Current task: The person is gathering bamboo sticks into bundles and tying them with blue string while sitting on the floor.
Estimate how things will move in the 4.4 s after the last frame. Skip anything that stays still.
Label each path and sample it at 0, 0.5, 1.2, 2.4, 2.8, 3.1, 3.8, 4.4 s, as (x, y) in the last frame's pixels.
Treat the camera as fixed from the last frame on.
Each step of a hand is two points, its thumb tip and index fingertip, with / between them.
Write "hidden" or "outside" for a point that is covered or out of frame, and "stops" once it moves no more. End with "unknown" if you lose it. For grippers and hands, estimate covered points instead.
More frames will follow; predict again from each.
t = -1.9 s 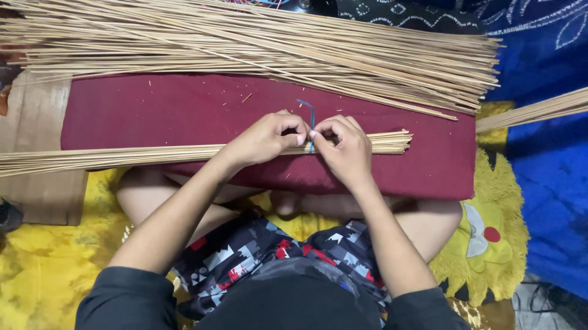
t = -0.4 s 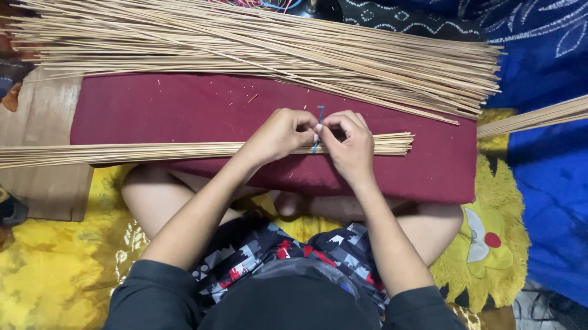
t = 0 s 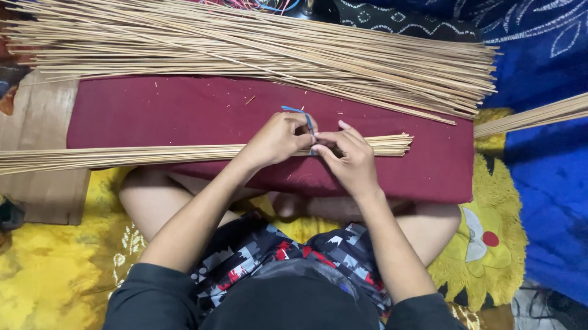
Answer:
tied bundle of bamboo sticks: (202, 152) (207, 151) (208, 151) (210, 151) (212, 156) (210, 154) (211, 153) (216, 152)
left hand: (314, 142)/(311, 141) (313, 138)/(309, 138) (311, 139)/(308, 141) (307, 118)/(311, 125) (313, 119)/(322, 120) (313, 118)/(318, 125) (312, 119)/(319, 124) (312, 113)/(313, 102)
right hand: (315, 146)/(316, 137) (316, 141)/(318, 141) (314, 148)/(315, 148) (313, 152)/(319, 154) (313, 152)/(317, 155) (313, 155)/(318, 157) (313, 155)/(316, 156) (326, 164)/(327, 143)

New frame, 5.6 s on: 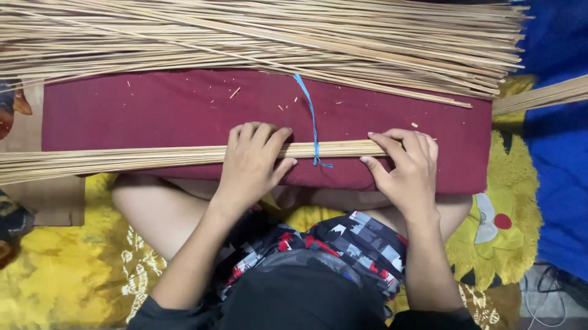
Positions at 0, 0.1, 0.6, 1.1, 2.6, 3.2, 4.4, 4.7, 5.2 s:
tied bundle of bamboo sticks: (207, 154) (207, 156) (223, 141) (217, 144) (190, 144) (210, 137) stops
blue string: (316, 142) (317, 143) (319, 146) (315, 149) (319, 148) (323, 146) (359, 156) stops
left hand: (293, 161)/(291, 131) (294, 159)/(290, 141) (295, 155)/(294, 136) (296, 154)/(300, 135) (261, 141)/(267, 118) (261, 147)/(249, 123) (208, 160)/(217, 111) (279, 158)/(254, 103) (319, 146)/(304, 92)
right hand: (361, 158)/(369, 137) (366, 162)/(372, 136) (480, 159)/(444, 122) (455, 150)/(403, 113) (405, 130)/(394, 126) (375, 163)/(383, 138) (404, 145)/(409, 134) stops

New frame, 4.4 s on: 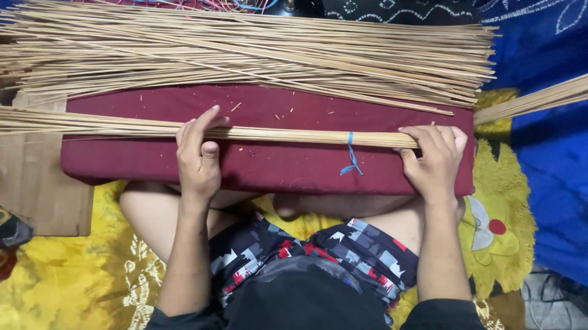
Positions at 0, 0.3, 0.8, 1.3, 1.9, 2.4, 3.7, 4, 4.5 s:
blue string: (351, 149) (353, 148) (354, 149) (353, 145) (356, 147) (356, 145) (349, 145) (349, 140) (349, 136)
left hand: (210, 149)/(220, 108) (276, 151)/(253, 102) (314, 141)/(299, 94) (264, 124)/(238, 74) (312, 141)/(300, 91) (315, 143)/(298, 98) (272, 133)/(275, 115) (293, 144)/(282, 111) (257, 142)/(270, 95)
right hand: (396, 143)/(400, 131) (396, 142)/(401, 132) (395, 145)/(400, 132) (394, 146)/(400, 130) (398, 146)/(401, 130) (399, 146)/(400, 129) (389, 148)/(402, 127) (386, 149)/(399, 127) (382, 147)/(395, 126)

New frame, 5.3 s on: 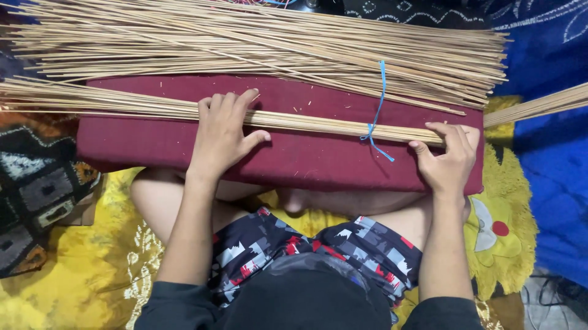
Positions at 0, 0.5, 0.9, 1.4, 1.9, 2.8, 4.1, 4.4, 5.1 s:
left hand: (272, 142)/(257, 90) (247, 125)/(249, 92) (294, 127)/(296, 103) (277, 127)/(275, 149) (273, 156)/(269, 141) (260, 157)/(255, 145) (253, 167)/(258, 147) (275, 176)/(263, 154) (289, 168)/(283, 148)

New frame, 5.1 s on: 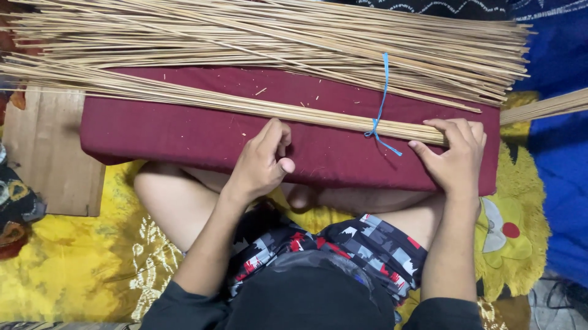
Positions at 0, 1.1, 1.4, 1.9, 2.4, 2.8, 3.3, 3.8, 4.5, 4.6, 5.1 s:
tied bundle of bamboo sticks: (239, 105) (239, 108) (237, 106) (235, 105) (236, 106) (232, 100) (232, 100) (232, 100) (241, 118) (246, 114) (239, 99)
blue string: (376, 124) (376, 124) (376, 124) (376, 124) (376, 124) (376, 124) (376, 124) (376, 124) (371, 142) (378, 140) (362, 136)
left hand: (292, 167)/(286, 144) (265, 174)/(268, 153) (280, 180)/(271, 137) (281, 181)/(271, 137) (283, 183)/(271, 138) (252, 161)/(253, 113) (258, 148)/(258, 107) (258, 141)/(259, 110) (274, 126)/(264, 91) (267, 123)/(257, 84) (238, 85)/(231, 88)
right hand: (411, 144)/(426, 124) (412, 143)/(425, 124) (409, 143)/(424, 124) (410, 142)/(423, 123) (406, 136)/(421, 116) (317, 161)/(298, 152) (283, 169)/(276, 134) (307, 172)/(297, 153) (383, 152)/(391, 135) (393, 148)/(399, 131) (402, 129)/(410, 100)

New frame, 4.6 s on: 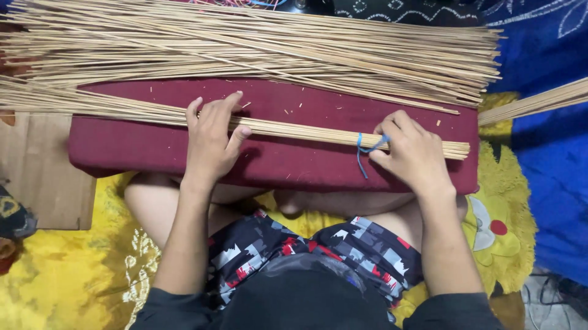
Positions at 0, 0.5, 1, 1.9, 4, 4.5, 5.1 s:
tied bundle of bamboo sticks: (231, 124) (224, 109) (182, 128) (206, 134) (191, 136) (187, 135) (194, 141)
blue string: (360, 144) (344, 140) (309, 155) (312, 158) (302, 154) (301, 153) (299, 158)
left hand: (251, 132)/(242, 95) (223, 96)/(216, 99) (210, 118)/(206, 122) (226, 121)/(230, 120) (246, 129)/(240, 133) (244, 126)/(239, 129) (246, 127)/(238, 127)
right hand: (377, 151)/(382, 134) (384, 132)/(387, 104) (462, 134)/(437, 96) (503, 132)/(463, 97) unknown

